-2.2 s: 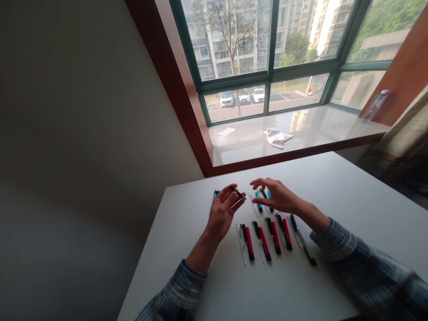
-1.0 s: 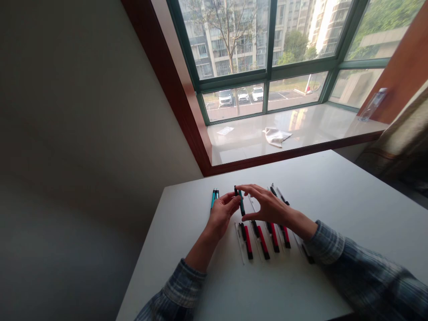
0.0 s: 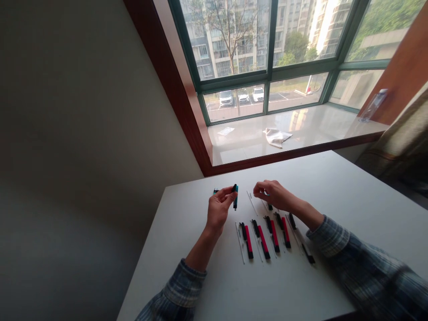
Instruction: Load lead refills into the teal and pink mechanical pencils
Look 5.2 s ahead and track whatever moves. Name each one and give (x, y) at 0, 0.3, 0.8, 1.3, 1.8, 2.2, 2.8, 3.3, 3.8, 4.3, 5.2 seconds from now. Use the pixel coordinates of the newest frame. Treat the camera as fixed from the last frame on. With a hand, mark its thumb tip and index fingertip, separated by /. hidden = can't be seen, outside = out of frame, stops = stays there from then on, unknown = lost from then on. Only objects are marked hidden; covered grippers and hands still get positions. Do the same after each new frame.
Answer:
black pencil grip section: (235, 189) (240, 194) (243, 196) (235, 188) (231, 185) (241, 194) (239, 191) (236, 188) (237, 193) (238, 194) (246, 197)
thin refill: (253, 204) (253, 204) (253, 204) (252, 201) (246, 191) (256, 178) (243, 182) (239, 177) (246, 186) (248, 187) (241, 185)
left hand: (239, 192)/(237, 187) (245, 197)/(243, 192) (249, 199)/(247, 195) (240, 190)/(238, 185) (237, 188)/(234, 183) (246, 197)/(244, 194) (244, 196)/(243, 192) (242, 192)/(240, 187) (240, 196)/(240, 192) (240, 197)/(241, 193) (249, 201)/(249, 195)
right hand: (255, 194)/(254, 195) (253, 187)/(250, 184) (249, 197)/(245, 193) (249, 202)/(254, 202) (252, 191)/(252, 193) (255, 182)/(254, 181) (250, 196)/(246, 192) (252, 194)/(250, 197) (259, 179)/(257, 176) (257, 184)/(257, 181) (249, 202)/(246, 196)

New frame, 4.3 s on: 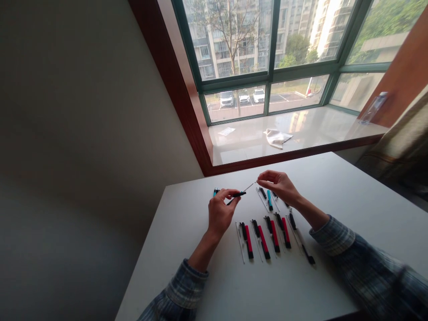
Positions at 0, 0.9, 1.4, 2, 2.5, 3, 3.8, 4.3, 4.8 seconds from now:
teal pencil barrel: (235, 196) (242, 199) (226, 192) (228, 191) (230, 192) (229, 193) (239, 196) stops
black pencil grip section: (239, 193) (247, 197) (259, 176) (256, 183) (256, 183) (258, 182) (251, 191) stops
thin refill: (249, 186) (242, 184) (239, 182) (241, 187) (243, 188) (242, 188) hidden hidden hidden
left hand: (241, 197)/(242, 192) (250, 200)/(250, 194) (232, 192)/(232, 188) (231, 192)/(234, 189) (233, 193)/(235, 191) (232, 193)/(235, 191) (241, 197)/(244, 194) stops
right hand: (258, 183)/(258, 180) (249, 201)/(247, 195) (260, 180)/(254, 176) (256, 185)/(254, 183) (256, 186)/(253, 183) (256, 185)/(254, 182) (251, 194)/(250, 191) stops

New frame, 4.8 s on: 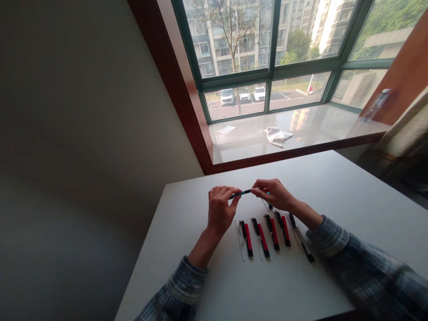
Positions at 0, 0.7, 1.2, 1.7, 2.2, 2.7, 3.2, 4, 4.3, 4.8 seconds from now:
teal pencil barrel: (238, 194) (239, 195) (239, 194) (242, 195) (236, 194) (234, 199) (219, 200) (220, 205) stops
black pencil grip section: (247, 191) (248, 192) (248, 192) (250, 193) (246, 193) (242, 205) (234, 209) (221, 213) (221, 213) hidden
black pencil grip section: (263, 193) (263, 193) (263, 193) (263, 193) (263, 193) (263, 193) (263, 193) (263, 193) (262, 190) (243, 190)
left hand: (240, 195)/(243, 193) (241, 196)/(243, 194) (242, 196)/(244, 194) (241, 197)/(244, 195) (238, 195)/(241, 193) (219, 185)/(223, 179) (201, 183)/(207, 179) (214, 189)/(220, 184) (217, 189)/(223, 185) (244, 196)/(241, 187)
right hand: (252, 192)/(252, 192) (252, 192)/(254, 194) (252, 192)/(254, 194) (251, 191)/(257, 198) (255, 197)/(249, 194) (246, 213)/(241, 209) (222, 222)/(220, 220) (266, 195)/(256, 176) (265, 198)/(255, 181) (243, 201)/(235, 184)

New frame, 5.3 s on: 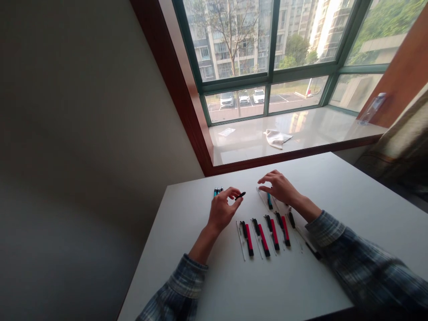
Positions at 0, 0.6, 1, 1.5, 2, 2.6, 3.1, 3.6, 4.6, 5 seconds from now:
teal pencil barrel: (269, 201) (269, 201) (269, 201) (269, 201) (269, 201) (269, 201) (269, 201) (269, 201) (241, 199) (240, 194)
black pencil grip section: (241, 195) (238, 193) (240, 194) (241, 195) (242, 196) (243, 196) (241, 194) (232, 187) stops
left hand: (242, 197)/(242, 196) (241, 195)/(241, 193) (243, 196)/(243, 194) (243, 197)/(244, 196) (244, 198)/(244, 196) (245, 199)/(245, 197) (245, 196)/(244, 193) (235, 187)/(234, 184) (241, 190)/(240, 188) (241, 193)/(240, 188)
right hand: (259, 188)/(258, 184) (252, 189)/(248, 186) (250, 193)/(247, 190) (249, 191)/(249, 194) (249, 194)/(250, 196) (250, 193)/(253, 202) (249, 196)/(249, 198) (267, 203)/(258, 183) (243, 211)/(234, 187) (250, 201)/(244, 183)

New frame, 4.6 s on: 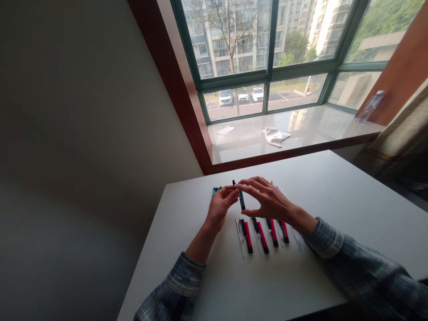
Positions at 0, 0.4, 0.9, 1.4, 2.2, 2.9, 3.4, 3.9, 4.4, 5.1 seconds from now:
black pencil grip section: (234, 185) (235, 186) (233, 185) (244, 193) (241, 188) (244, 192) (248, 196) (241, 189) (242, 190) (242, 194)
thin refill: (263, 200) (263, 200) (263, 200) (263, 200) (262, 198) (258, 181) (259, 181) (239, 182) (250, 182) (253, 188)
left hand: (241, 190)/(240, 188) (241, 192)/(240, 188) (240, 190)/(239, 187) (248, 196)/(248, 192) (247, 193)/(244, 188) (249, 197)/(247, 193) (253, 201)/(252, 197) (247, 193)/(244, 191) (247, 194)/(245, 191) (244, 198)/(246, 194)
right hand: (243, 210)/(234, 187) (249, 201)/(244, 183) (265, 201)/(265, 202) (257, 191)/(253, 189) (258, 193)/(263, 192) (259, 183)/(255, 180) (256, 189)/(253, 187) (260, 185)/(257, 185) (257, 187)/(256, 189) (265, 177)/(261, 173)

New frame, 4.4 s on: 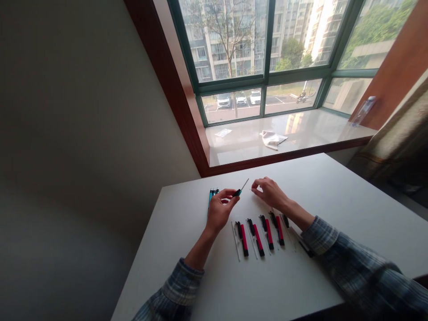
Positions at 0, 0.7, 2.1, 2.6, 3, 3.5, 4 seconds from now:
black pencil grip section: (237, 193) (237, 197) (239, 197) (239, 197) (238, 197) (239, 198) (244, 199)
right hand: (252, 189)/(251, 191) (259, 179)/(256, 175) (255, 187)/(255, 185) (256, 186)/(255, 185) (258, 182)/(258, 182) (255, 187)/(255, 186) (248, 204)/(244, 196)

